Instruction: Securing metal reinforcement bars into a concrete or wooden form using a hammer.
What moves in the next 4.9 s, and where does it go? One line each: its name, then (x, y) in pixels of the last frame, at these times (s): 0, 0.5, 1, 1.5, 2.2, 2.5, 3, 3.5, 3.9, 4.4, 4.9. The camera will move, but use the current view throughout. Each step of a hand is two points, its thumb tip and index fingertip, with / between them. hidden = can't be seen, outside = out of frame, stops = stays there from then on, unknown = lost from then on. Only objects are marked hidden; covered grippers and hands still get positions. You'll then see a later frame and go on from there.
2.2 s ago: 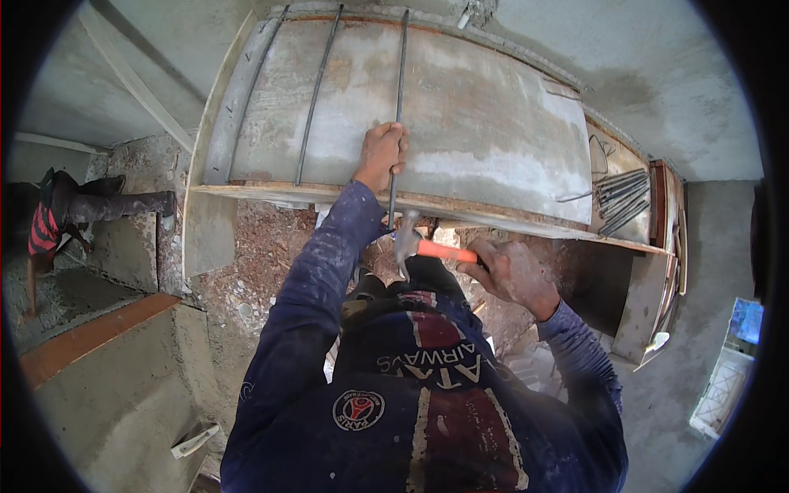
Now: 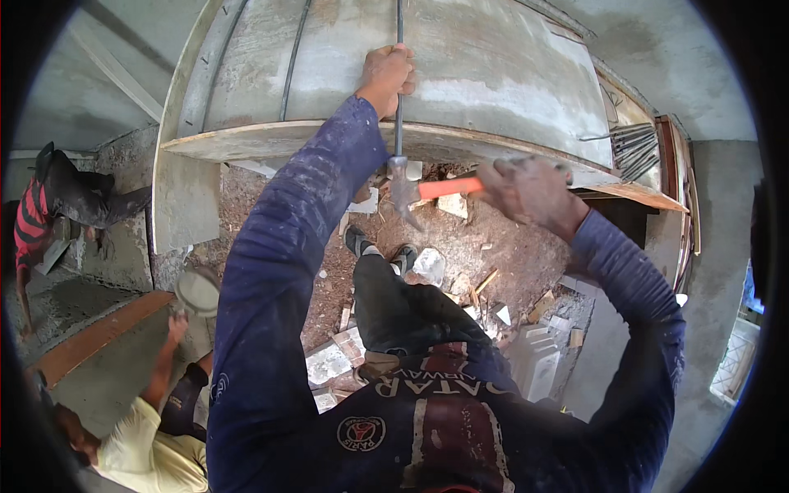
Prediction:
orange-handled claw hammer: (461, 186) (444, 288) (459, 186) (458, 274) (468, 237) (446, 270) (445, 266) (454, 269) (451, 260) (437, 265) (441, 255)
left hand: (404, 49)/(414, 59) (404, 46)/(413, 57) (407, 53)/(415, 60) (383, 42)/(360, 35) (397, 60)/(404, 69) (399, 55)/(405, 65) (401, 54)/(407, 62) (406, 55)/(406, 61) (405, 48)/(411, 58) (403, 54)/(405, 60) (402, 59)/(409, 70)
right hand: (470, 249)/(483, 227) (463, 278)/(475, 257) (473, 221)/(489, 206) (463, 290)/(477, 284) (475, 254)/(490, 245) (460, 275)/(479, 257) (467, 254)/(485, 233) (470, 264)/(485, 238) (476, 241)/(477, 222) (455, 276)/(475, 244) (461, 267)/(478, 236)

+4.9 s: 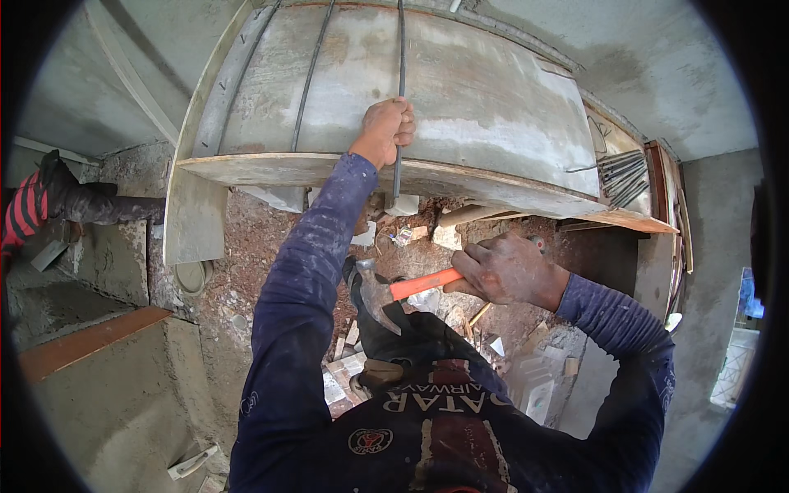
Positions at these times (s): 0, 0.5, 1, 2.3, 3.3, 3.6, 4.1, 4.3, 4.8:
orange-handled claw hammer: (435, 280) (456, 223) (447, 250) (438, 276) (434, 297) (434, 275) (446, 315) (440, 266) (452, 304)
right hand: (453, 291)/(469, 262) (471, 237)/(493, 223) (463, 254)/(482, 234) (453, 284)/(469, 256) (452, 280)/(470, 260) (452, 267)/(474, 253) (460, 291)/(469, 266) (462, 249)/(485, 236) (469, 283)/(471, 258)

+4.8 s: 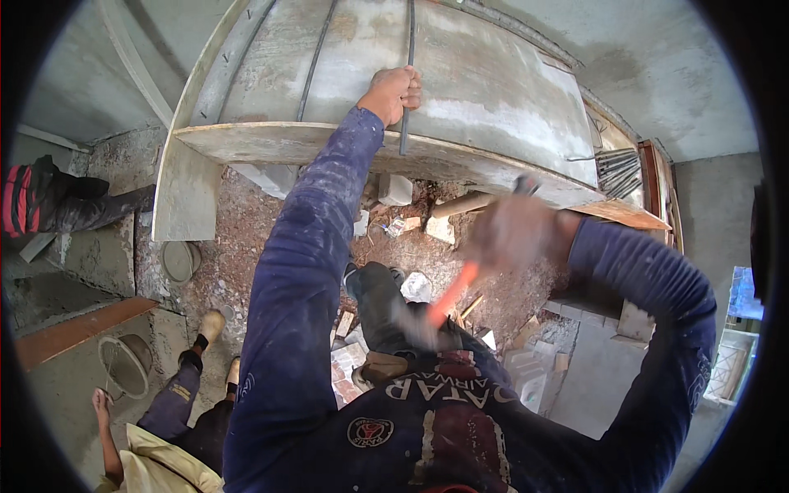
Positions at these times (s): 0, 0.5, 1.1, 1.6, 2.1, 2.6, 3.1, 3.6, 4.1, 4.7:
orange-handled claw hammer: (459, 286) (461, 181) (454, 267) (453, 194) (446, 296) (441, 239) (454, 204) (497, 213) (517, 144) (550, 158)
steel rebar rod: (411, 62) (404, 61) (411, 61) (406, 61) (407, 59) (408, 55) (404, 60) (426, 51) (392, 56) (380, 66)
left hand: (413, 69)/(416, 77) (402, 67)/(410, 77) (411, 67)/(413, 75) (404, 64)/(406, 73) (409, 65)/(412, 73) (409, 65)/(413, 73) (405, 63)/(412, 71) (428, 92)/(416, 92) (388, 116)/(381, 118) (366, 135)/(359, 127)
right hand: (476, 263)/(476, 239) (495, 188)/(507, 177) (477, 227)/(488, 204) (486, 194)/(498, 181) (467, 275)/(479, 254) (461, 249)/(477, 222) (473, 218)/(498, 190) (501, 228)/(509, 228) (512, 154)/(503, 150) (540, 162)/(531, 162)

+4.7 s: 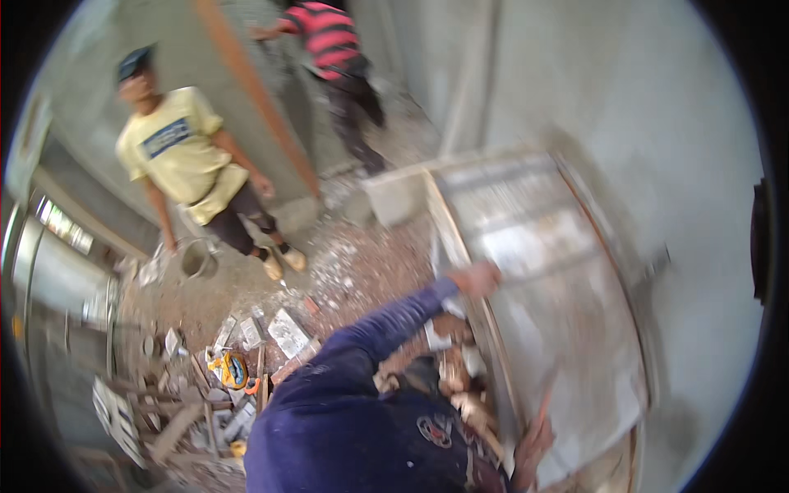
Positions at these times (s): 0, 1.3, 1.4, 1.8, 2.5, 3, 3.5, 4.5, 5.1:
orange-handled claw hammer: (540, 419) (511, 376) (513, 379) (520, 406) (560, 439) (589, 399) stops
steel rebar rod: hidden hidden hidden hidden hidden hidden hidden outside (578, 370)
left hand: (488, 288)/(492, 281) (482, 295)/(473, 288) (478, 296)/(472, 288) (475, 291)/(475, 285) (494, 380)/(507, 377) (487, 406)/(487, 404) (520, 420)/(517, 415) (507, 477)/(508, 473) (501, 384)/(499, 379)
right hand: (535, 418)/(534, 416) (492, 390)/(489, 401) (493, 395)/(490, 405) (497, 419)/(494, 424) (539, 450)/(545, 452) (577, 405)/(584, 406) (565, 483)/(566, 483) (611, 491)/(616, 484) (556, 389)/(543, 373)

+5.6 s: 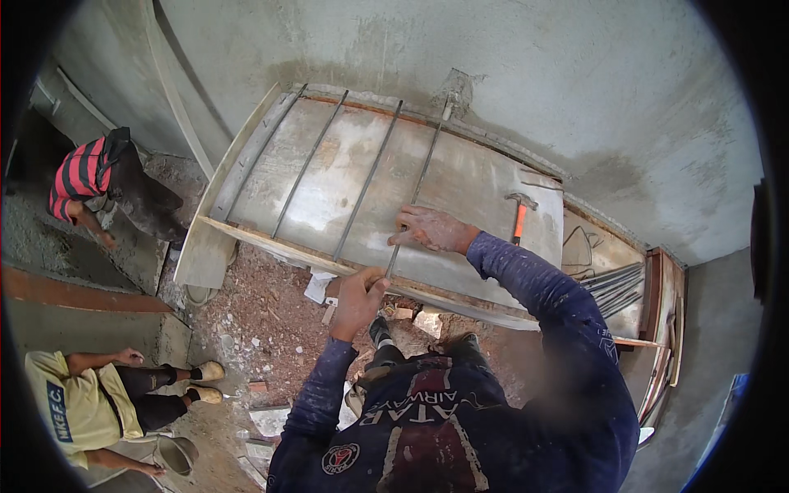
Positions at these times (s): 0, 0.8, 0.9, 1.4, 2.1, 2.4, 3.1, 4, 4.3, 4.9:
orange-handled claw hammer: (519, 229) (519, 229) (519, 229) (519, 229) (530, 227) (515, 266) (411, 371) (400, 375) (413, 356) (403, 373)
left hand: (384, 281)/(382, 276) (390, 273)/(389, 266) (390, 273)/(388, 266) (401, 247)/(395, 243) (402, 221)/(407, 226) (409, 225)/(414, 230) (417, 221)/(421, 229) (415, 217)/(421, 222) stops
right hand: (412, 238)/(391, 240) (411, 231)/(397, 233) (415, 233)/(396, 233) (431, 216)/(426, 202) (520, 232)/(526, 231) (507, 277)/(512, 274) (424, 378)/(441, 365) (417, 374)/(428, 358) (431, 357)/(447, 343) (420, 378)/(436, 359)

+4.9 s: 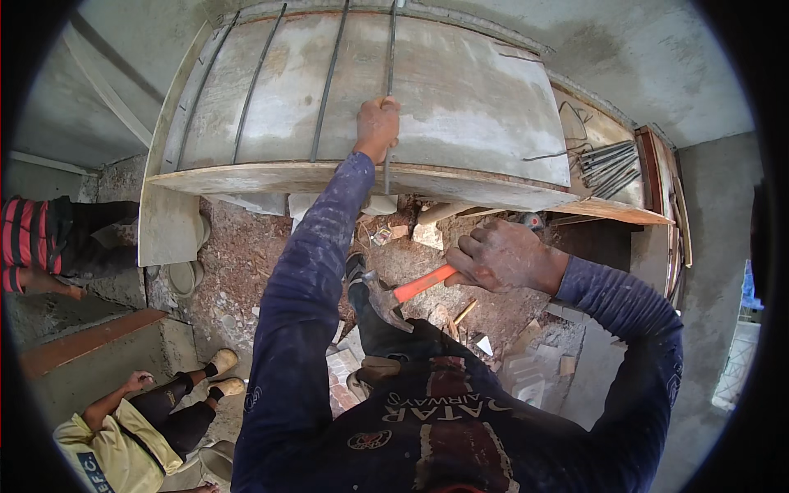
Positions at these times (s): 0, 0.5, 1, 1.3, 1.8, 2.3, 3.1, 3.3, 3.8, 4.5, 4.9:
orange-handled claw hammer: (435, 277) (442, 268) (438, 266) (430, 276) (433, 230) (456, 210) (442, 250) (443, 242) (443, 218) (446, 209) (436, 228)
right hand: (455, 281)/(466, 253) (459, 277)/(474, 254) (455, 277)/(466, 250) (449, 280)/(463, 257) (450, 242)/(466, 222) (472, 218)/(489, 200) (460, 256)/(468, 233) (462, 239)/(475, 222) (463, 226)/(476, 209) (460, 229)/(481, 213) (456, 234)/(472, 214)

